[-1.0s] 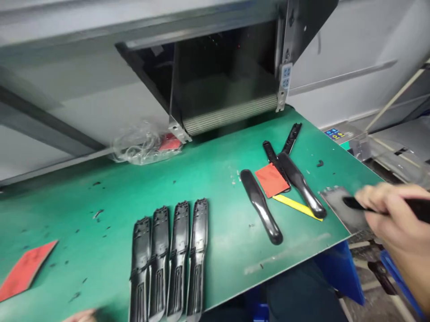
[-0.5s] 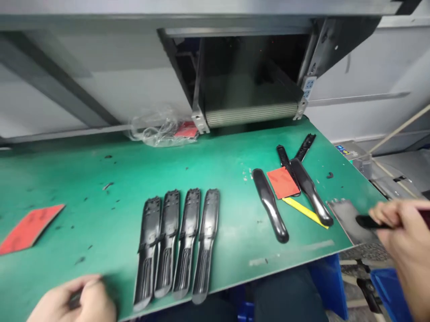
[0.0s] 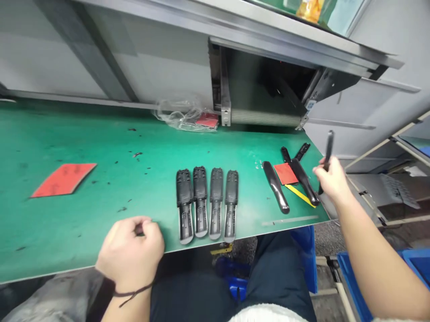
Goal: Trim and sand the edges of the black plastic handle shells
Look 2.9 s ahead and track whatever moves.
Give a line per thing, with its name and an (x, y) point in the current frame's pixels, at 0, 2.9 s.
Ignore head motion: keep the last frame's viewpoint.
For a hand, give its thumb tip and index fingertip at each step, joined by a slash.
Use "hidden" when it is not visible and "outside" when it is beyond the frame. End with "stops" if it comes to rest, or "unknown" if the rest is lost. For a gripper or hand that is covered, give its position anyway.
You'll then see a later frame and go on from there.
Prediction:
black plastic handle shell: (327, 161) (265, 183)
black plastic handle shell: (230, 205) (288, 172)
right hand: (311, 166)/(318, 165) (279, 184)/(282, 177)

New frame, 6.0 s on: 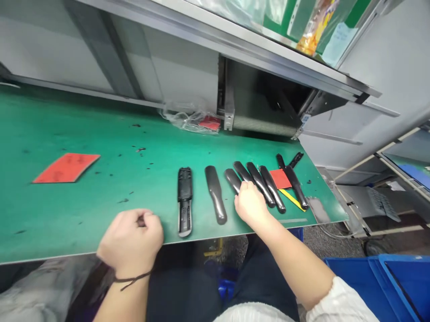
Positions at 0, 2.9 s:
black plastic handle shell: (216, 194) (283, 175)
right hand: (239, 196)/(240, 188) (273, 183)/(278, 179)

